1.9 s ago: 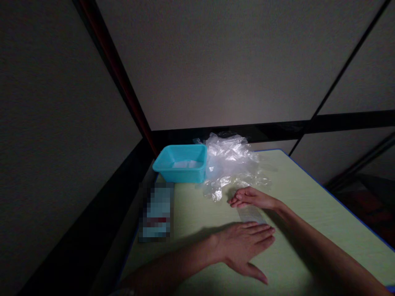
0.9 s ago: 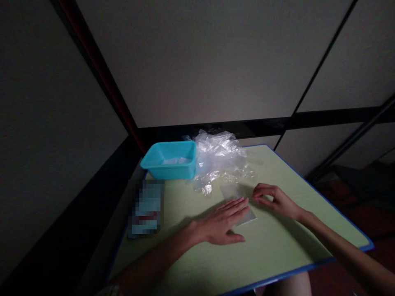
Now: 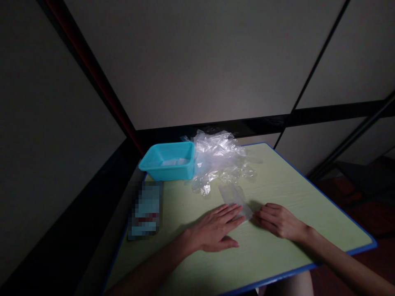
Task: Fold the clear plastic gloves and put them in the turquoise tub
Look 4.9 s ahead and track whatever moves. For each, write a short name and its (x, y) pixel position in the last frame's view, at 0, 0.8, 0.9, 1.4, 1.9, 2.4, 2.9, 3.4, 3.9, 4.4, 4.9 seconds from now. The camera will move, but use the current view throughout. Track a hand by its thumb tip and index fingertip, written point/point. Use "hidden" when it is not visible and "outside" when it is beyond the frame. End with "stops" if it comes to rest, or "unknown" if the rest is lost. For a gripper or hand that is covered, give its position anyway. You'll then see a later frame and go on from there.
left hand: (240, 249)/(247, 219) (240, 249)/(246, 221) (240, 249)/(246, 221) (224, 215)/(228, 196) (236, 233)/(240, 228) (236, 232)/(240, 229) (236, 236)/(240, 223) (235, 225)/(240, 226) (231, 216)/(236, 207) (227, 207)/(223, 189) (227, 206)/(221, 185)
right hand: (259, 221)/(257, 224) (260, 223)/(252, 221) (260, 223)/(254, 221) (261, 222)/(253, 221) (260, 221)/(257, 222) (255, 219)/(256, 221) (258, 225)/(251, 224) (253, 229)/(246, 223) (248, 209)/(249, 213) (242, 197)/(245, 190) (243, 195)/(245, 189)

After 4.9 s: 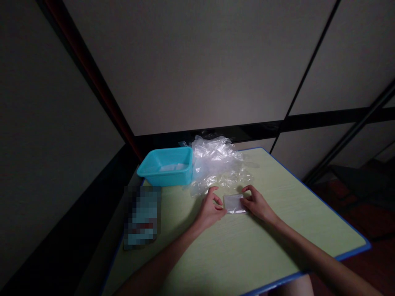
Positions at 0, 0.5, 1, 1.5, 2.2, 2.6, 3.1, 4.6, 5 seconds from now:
left hand: (225, 211)/(220, 190) (225, 211)/(221, 188) (225, 210)/(221, 190) (234, 226)/(235, 200) (237, 228)/(234, 202) unknown
right hand: (241, 199)/(244, 193) (247, 198)/(244, 190) (234, 230)/(231, 201) (234, 230)/(232, 198) (234, 233)/(231, 200) (234, 233)/(231, 200) (239, 229)/(238, 199) (244, 212)/(240, 215) (242, 196)/(245, 200)

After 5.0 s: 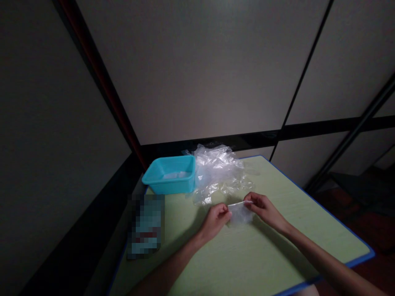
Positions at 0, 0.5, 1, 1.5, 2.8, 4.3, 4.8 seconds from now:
left hand: (233, 213)/(229, 217) (234, 212)/(231, 215) (230, 206)/(225, 215) (226, 203)/(223, 212) (227, 203)/(225, 212) (234, 215)/(229, 201) (233, 216)/(228, 197)
right hand: (244, 203)/(247, 207) (243, 210)/(239, 207) (240, 216)/(236, 209) (241, 215)/(237, 208) (241, 213)/(237, 206) (239, 212)/(234, 198) (239, 213)/(238, 190)

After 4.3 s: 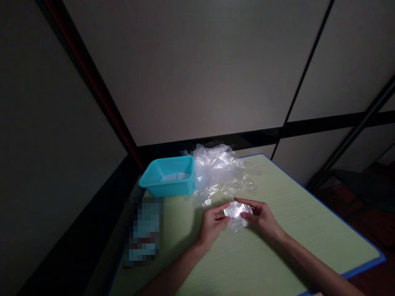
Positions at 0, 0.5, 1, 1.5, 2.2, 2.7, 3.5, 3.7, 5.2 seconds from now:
folded clear plastic glove: (238, 214) (237, 213) (235, 201) (226, 217) (233, 216) (231, 212) (207, 182) (200, 175) (165, 189)
left hand: (235, 219)/(230, 203) (235, 219)/(229, 199) (225, 207)/(231, 205) (222, 205)/(229, 201) (233, 217)/(238, 212) (231, 217)/(237, 211) (190, 209)/(192, 192) (187, 206)/(185, 184) (181, 229)/(186, 195)
right hand: (240, 216)/(235, 200) (240, 216)/(239, 192) (246, 208)/(238, 198) (244, 229)/(231, 210) (233, 198)/(237, 205) (233, 198)/(233, 205) (204, 170)/(209, 174) (198, 163)/(201, 166) (154, 185)/(155, 185)

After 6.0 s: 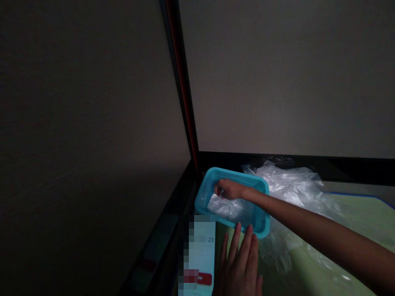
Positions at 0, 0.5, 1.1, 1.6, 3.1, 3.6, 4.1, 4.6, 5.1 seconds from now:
folded clear plastic glove: (222, 206) (228, 196) (228, 196) (228, 196) (228, 196) (228, 196) hidden hidden hidden
left hand: (246, 279)/(257, 236) (247, 275)/(259, 234) (249, 249)/(260, 222) (284, 267)/(295, 244) (304, 269)/(301, 259) outside/(321, 271) outside/(310, 259) outside outside
right hand: (224, 196)/(219, 198) (236, 186)/(228, 188) (341, 220)/(336, 220) (371, 251)/(352, 236) (370, 275)/(353, 264) outside/(347, 251) outside outside outside/(385, 280)

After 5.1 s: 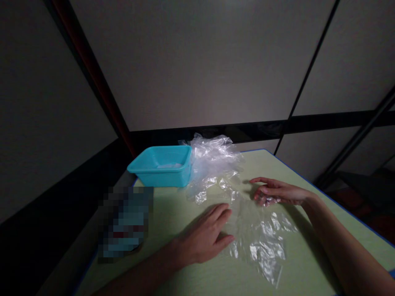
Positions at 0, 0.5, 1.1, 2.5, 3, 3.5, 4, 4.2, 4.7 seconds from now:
clear plastic glove: (259, 230) (255, 226) (254, 231) (252, 229) (251, 229) (256, 232) (259, 264) (260, 260) (256, 264)
left hand: (233, 239)/(239, 213) (232, 238)/(236, 210) (230, 237)/(232, 209) (231, 233)/(230, 209) (230, 233)/(230, 209) (231, 238)/(230, 211) (238, 245)/(236, 219) (239, 247)/(234, 217) (240, 255)/(233, 216)
right hand: (261, 190)/(250, 184) (303, 194)/(266, 165) (288, 220)/(273, 214) (282, 250)/(282, 250) (274, 260)/(262, 250) (286, 227)/(279, 226) (250, 236)/(243, 224) (255, 214)/(240, 201) (241, 235)/(227, 215)

